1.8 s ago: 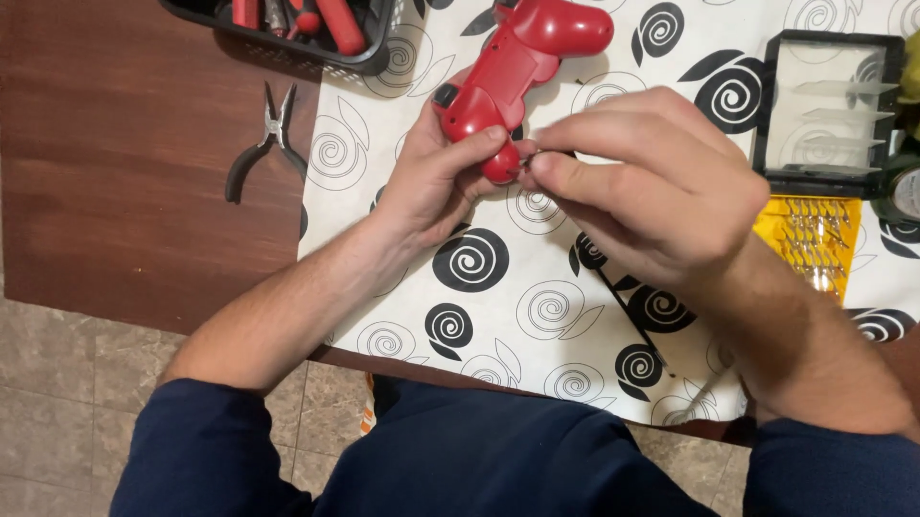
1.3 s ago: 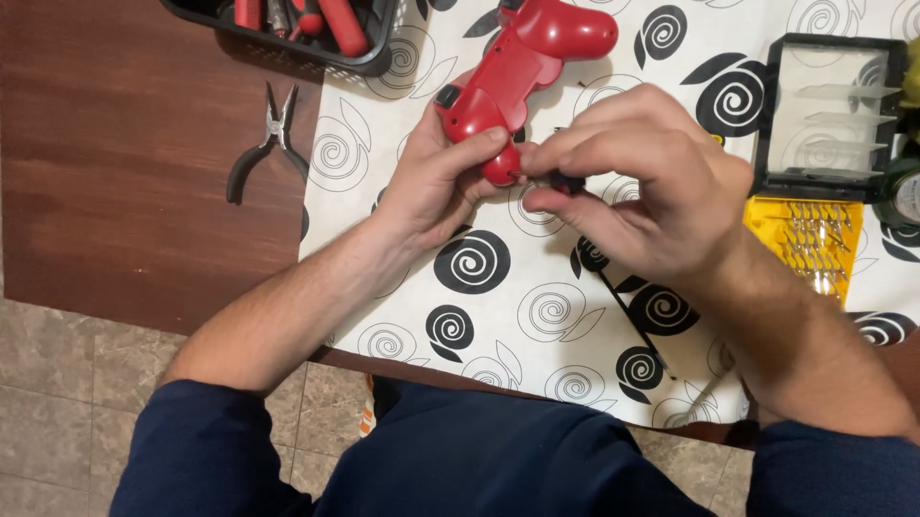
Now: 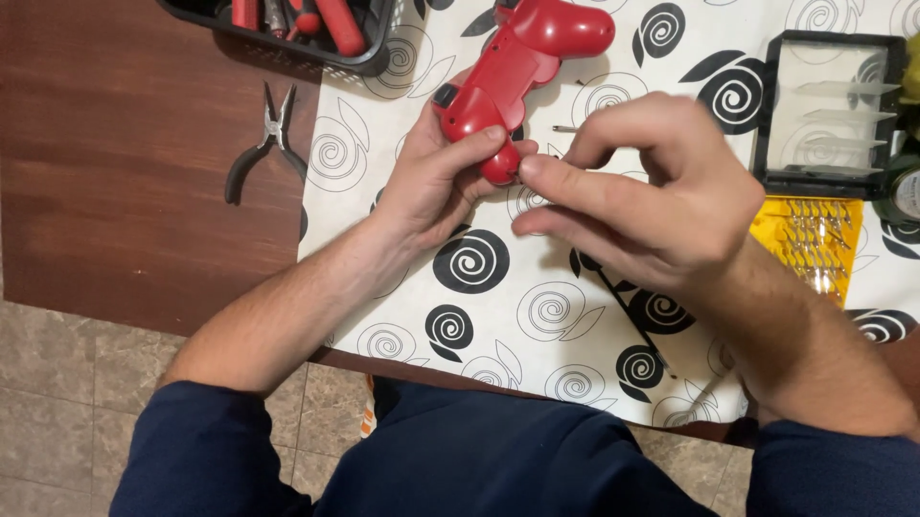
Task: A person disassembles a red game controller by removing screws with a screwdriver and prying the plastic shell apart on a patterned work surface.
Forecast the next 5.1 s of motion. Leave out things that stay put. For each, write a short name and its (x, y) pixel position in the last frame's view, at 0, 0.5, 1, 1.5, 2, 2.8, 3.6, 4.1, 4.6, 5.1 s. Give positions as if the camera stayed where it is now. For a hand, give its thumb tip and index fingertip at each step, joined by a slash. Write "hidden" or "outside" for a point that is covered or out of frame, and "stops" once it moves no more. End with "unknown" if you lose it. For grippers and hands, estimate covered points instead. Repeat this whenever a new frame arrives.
red game controller: (506, 79) (508, 82) (516, 80) (515, 81) (503, 74) (492, 59) (497, 93) (472, 81) (491, 77) (571, 205)
red and black screwdriver: hidden (541, 167) (558, 176) (544, 176) (531, 176) (588, 189) (580, 213) (587, 205) (737, 225) (835, 158)
left hand: (501, 135)/(482, 86) (504, 137)/(484, 83) (508, 144)/(491, 76) (505, 143)/(487, 73) (502, 136)/(473, 66) (505, 138)/(461, 59) (531, 185)/(524, 150) (515, 168)/(514, 147) (490, 150)/(510, 139) (551, 231)/(593, 194)
right hand: (511, 216)/(532, 156) (534, 165)/(548, 141) (573, 187)/(569, 178) (548, 244)/(518, 191) (512, 192)/(529, 184) (574, 210)/(577, 164) (584, 228)/(583, 209) (599, 202)/(584, 195) (702, 225)/(719, 207) (823, 180)/(800, 137)

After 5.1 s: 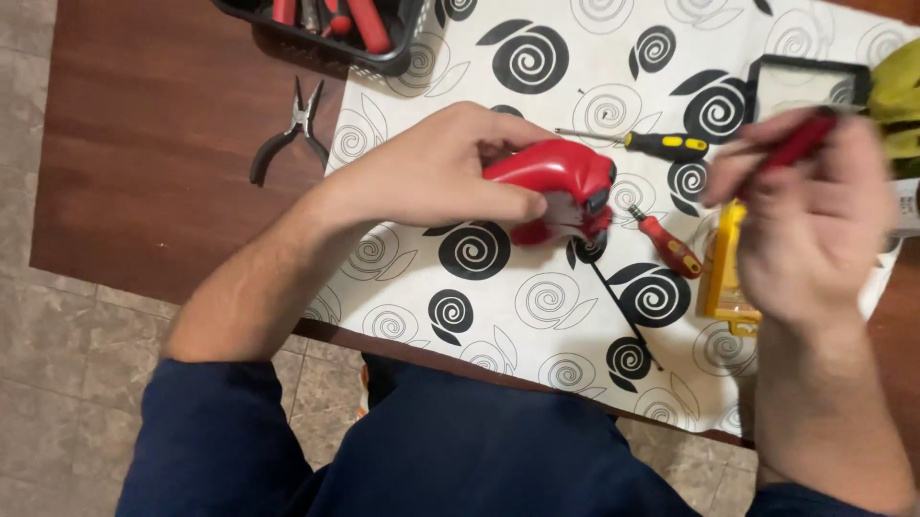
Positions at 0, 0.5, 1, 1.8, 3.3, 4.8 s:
red game controller: (558, 187) (612, 185) (547, 252) (539, 267) (518, 220) (512, 216)
red and black screwdriver: (783, 154) (717, 105) (788, 122) (738, 342) (648, 191) (641, 175)
left hand: (538, 207)/(578, 180) (619, 161)/(651, 89) (592, 212)/(657, 177) (583, 241)/(652, 216) (576, 169)/(598, 130) (583, 168)/(599, 164)
right hand: (772, 171)/(756, 137) (696, 105)/(684, 114) (775, 133)/(727, 123) (753, 385)/(722, 309) (649, 196)/(627, 181) (656, 172)/(635, 159)

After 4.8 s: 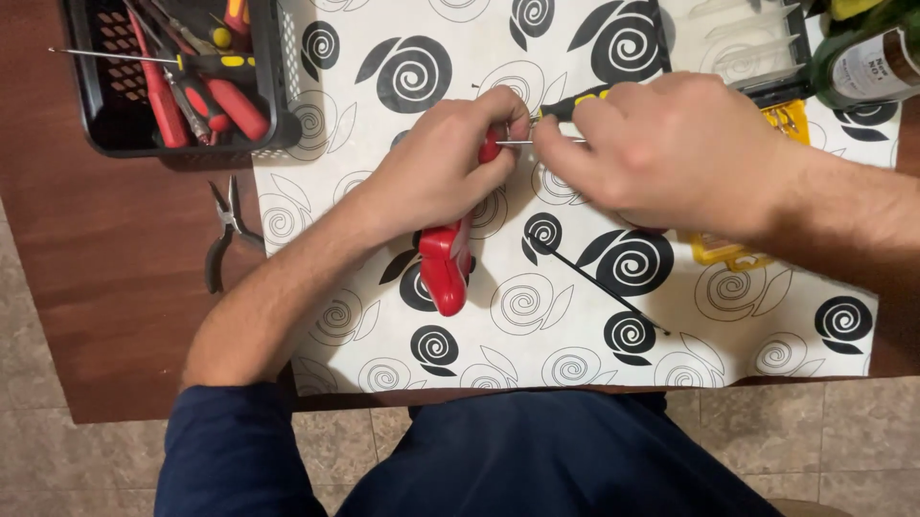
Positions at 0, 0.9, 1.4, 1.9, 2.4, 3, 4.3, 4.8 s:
red game controller: (451, 230) (454, 229) (447, 220) (406, 305) (417, 319) (415, 312) (453, 253) (442, 255)
red and black screwdriver: (563, 141) (533, 137) (478, 131) (610, 140) hidden hidden (537, 230) (537, 230)
tiny black screw: (504, 89) (504, 89) (504, 89) (504, 89) (504, 89) (504, 89) (504, 89) (482, 123)
left hand: (504, 154)/(518, 144) (499, 152)/(519, 135) (491, 147)/(498, 129) (501, 268)/(502, 237) (513, 273)/(523, 233) (504, 253)/(517, 219) (453, 224)/(449, 178) (426, 246)/(449, 175)
right hand: (578, 131)/(550, 126) (567, 140)/(579, 155) (499, 137)/(535, 116) (603, 139)/(605, 131) (587, 186)/(593, 199) (559, 211)/(542, 174) (552, 167)/(535, 128) (516, 82)/(524, 83)

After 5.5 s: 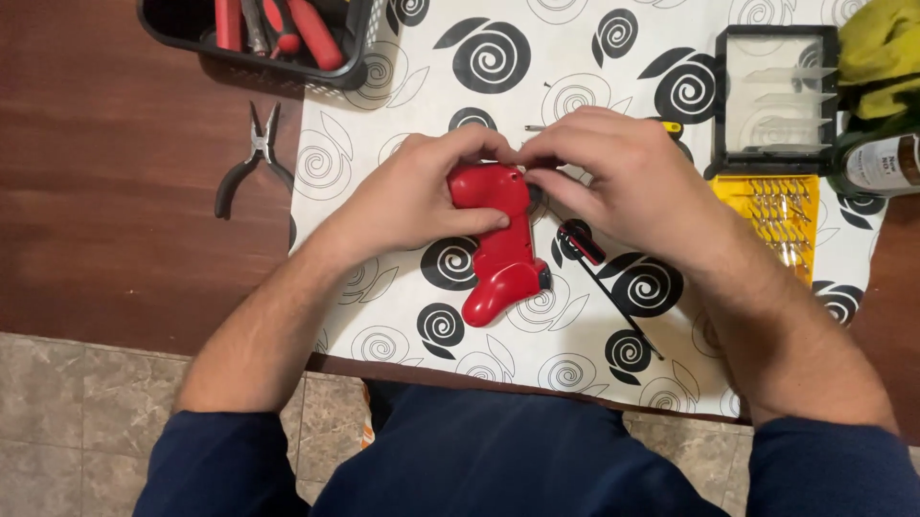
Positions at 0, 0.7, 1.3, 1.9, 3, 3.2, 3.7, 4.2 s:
red game controller: (502, 241) (502, 242) (476, 231) (500, 226) (478, 210) stops
red and black screwdriver: (578, 243) (578, 243) (573, 226) (708, 98) (605, 160) (601, 160) (595, 161) (599, 188)
left hand: (504, 222)/(508, 163) (506, 227)/(509, 163) (450, 222)/(480, 162) (486, 212)/(520, 151) (491, 161)/(524, 133) stops
right hand: (525, 173)/(520, 159) (538, 169)/(542, 149) (555, 246)/(593, 216) (658, 106)/(705, 75) (585, 189)/(601, 158) (578, 189)/(595, 159) (569, 186)/(590, 146) (556, 219)/(610, 208)

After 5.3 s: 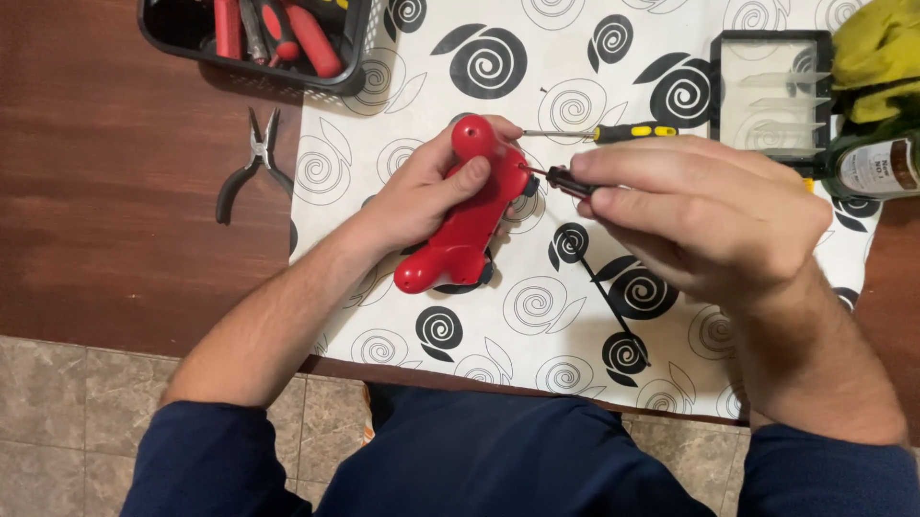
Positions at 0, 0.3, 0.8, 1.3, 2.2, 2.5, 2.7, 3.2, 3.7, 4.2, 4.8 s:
red and black screwdriver: (575, 182) (564, 170) (582, 178) (581, 186) (581, 182) (556, 191) (570, 191) (557, 172) (603, 200) (694, 136) (610, 181)
left hand: (485, 165)/(514, 136) (484, 161)/(513, 134) (485, 162)/(511, 134) (487, 163)/(515, 136) (488, 164)/(513, 138) (488, 160)/(512, 135) (486, 161)/(511, 136) (482, 160)/(511, 134) (489, 171)/(513, 139) (463, 160)/(506, 125) (468, 164)/(509, 130)
right hand: (577, 203)/(593, 195) (587, 201)/(581, 174) (574, 203)/(604, 181) (577, 209)/(615, 192) (571, 201)/(604, 198) (591, 210)/(568, 200) (561, 219)/(602, 189) (593, 194)/(562, 151) (565, 182)/(659, 221) (698, 154)/(747, 100) (602, 190)/(605, 156)

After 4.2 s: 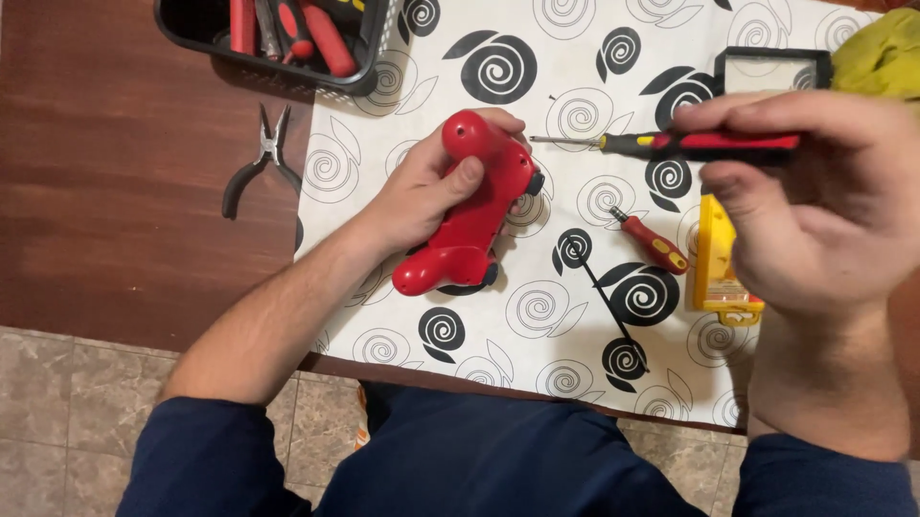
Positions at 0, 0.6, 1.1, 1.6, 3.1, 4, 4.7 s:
red game controller: (473, 210) (475, 212) (480, 219) (481, 216) (459, 172) (462, 174) (452, 156)
red and black screwdriver: (704, 145) (624, 186) (583, 195) (586, 203) hidden hidden hidden
left hand: (477, 162)/(517, 129) (481, 166)/(520, 135) (496, 177)/(527, 145) (500, 172)/(525, 143) (448, 101)/(492, 93) (424, 104)/(495, 90) (419, 95)/(455, 78)
right hand: (708, 162)/(757, 112) (615, 194)/(619, 161) (562, 224)/(596, 197) (564, 211)/(581, 185) (557, 104)/(568, 109) (560, 91)/(574, 94) (480, 214)/(474, 209)

